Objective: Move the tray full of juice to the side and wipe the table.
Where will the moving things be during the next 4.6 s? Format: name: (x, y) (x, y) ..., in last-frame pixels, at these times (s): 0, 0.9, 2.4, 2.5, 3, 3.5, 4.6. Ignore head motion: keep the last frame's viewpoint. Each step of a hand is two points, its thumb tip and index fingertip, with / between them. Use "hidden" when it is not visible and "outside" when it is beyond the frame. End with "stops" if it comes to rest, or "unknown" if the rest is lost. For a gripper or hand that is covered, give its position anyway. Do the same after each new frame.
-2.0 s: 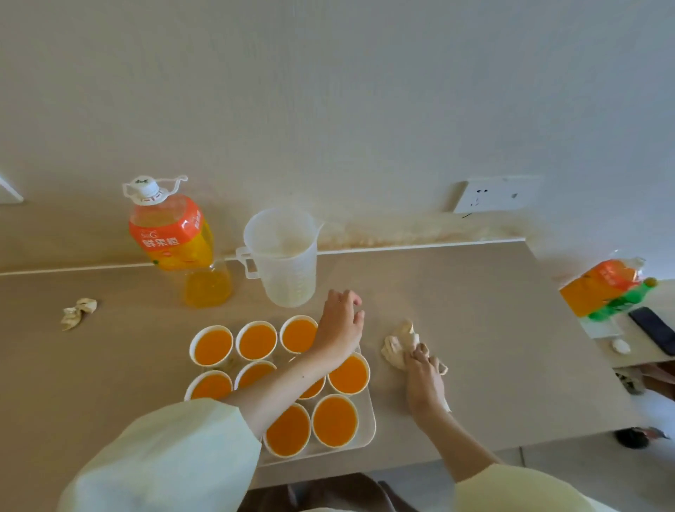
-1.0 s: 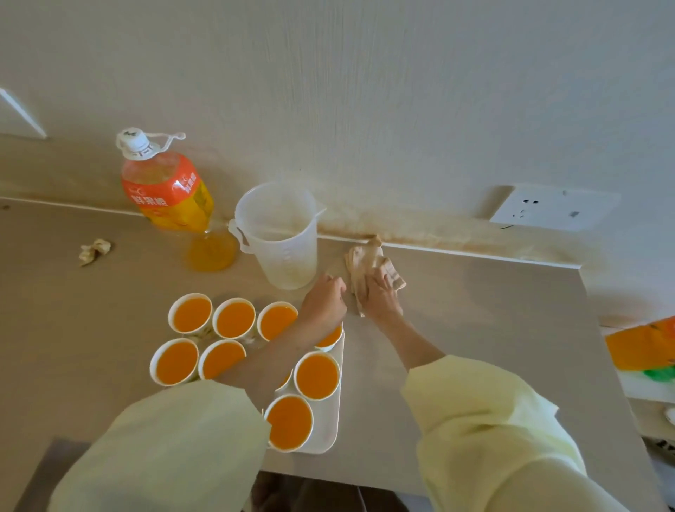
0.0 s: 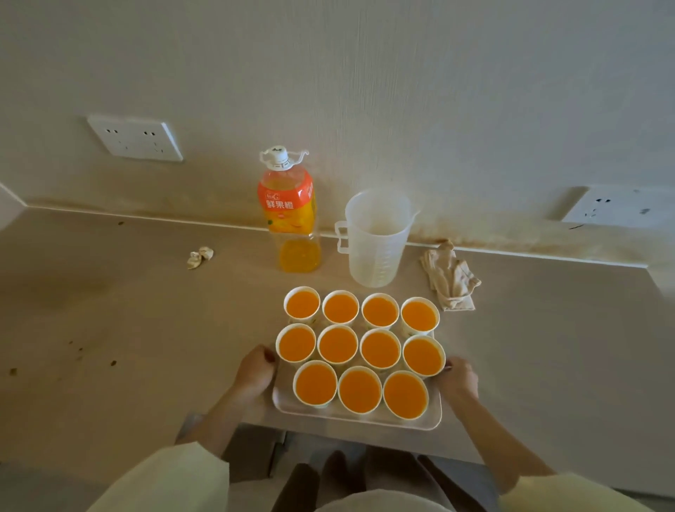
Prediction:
tray of juice-filled paper cups: (359, 357) (360, 357) (361, 355) (361, 355) (367, 356) (417, 347) (595, 342)
left hand: (274, 355)/(276, 359) (280, 363)/(284, 367) (295, 360)/(289, 367) (294, 360)/(289, 368) (302, 357)/(295, 363) (343, 343)/(338, 350) (501, 333)/(504, 344)
right hand: (440, 362)/(434, 367) (435, 367)/(436, 379) (434, 364)/(436, 369) (433, 362)/(436, 368) (452, 369)/(444, 375) (502, 366)/(494, 371) outside

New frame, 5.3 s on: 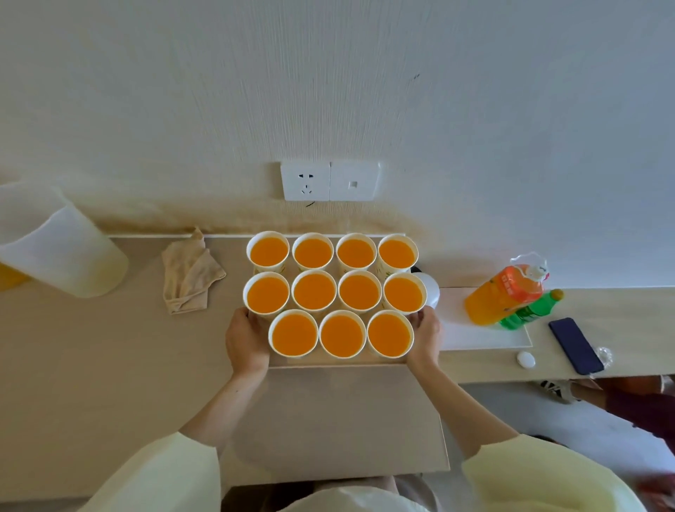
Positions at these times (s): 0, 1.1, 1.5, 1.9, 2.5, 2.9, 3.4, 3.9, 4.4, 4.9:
tray of juice-filled paper cups: (337, 301) (330, 277) (329, 277) (329, 276) (328, 277) (328, 275) (341, 271) stops
beige wiping cloth: (190, 273) (190, 273) (190, 273) (190, 273) (190, 273) (190, 273) (191, 265) (193, 363) (90, 371) outside
left hand: (261, 313)/(259, 323) (265, 282)/(263, 289) (262, 284)/(259, 292) (257, 283)/(258, 292) (250, 288)/(254, 299) (245, 295)/(245, 302) (204, 295)/(201, 275) (182, 402)/(176, 395) (65, 415)/(89, 380) outside
right hand: (418, 307)/(407, 319) (398, 283)/(396, 285) (396, 278)/(397, 280) (392, 278)/(398, 276) (398, 284)/(397, 288) (402, 288)/(396, 293) (369, 349)/(379, 347) (239, 384)/(246, 358) (162, 387)/(180, 351) (38, 391)/(63, 358)

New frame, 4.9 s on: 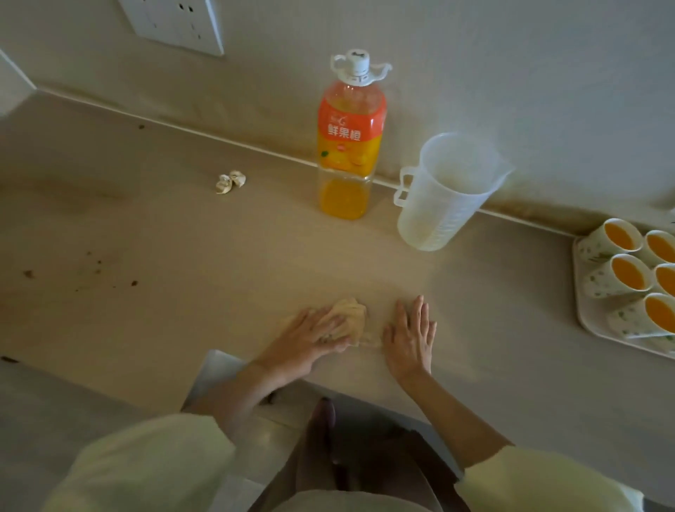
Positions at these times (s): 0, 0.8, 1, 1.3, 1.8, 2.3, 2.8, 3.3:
beige wiping cloth: (340, 323) (287, 257) (359, 294) (316, 243) (405, 287) (478, 302) (344, 312) (482, 321)
left hand: (317, 347)/(347, 338) (300, 274)/(308, 262) (355, 320)/(357, 313) (317, 262)/(330, 239) (404, 311)/(426, 300) (468, 323)/(486, 312) (342, 336)/(348, 313) (493, 356)/(485, 316)
right hand: (392, 321)/(404, 299) (384, 316)/(408, 298) (397, 320)/(420, 305) (436, 320)/(460, 303) (466, 336)/(482, 320) (536, 376)/(542, 361) (476, 360)/(483, 340) (538, 365)/(542, 345)

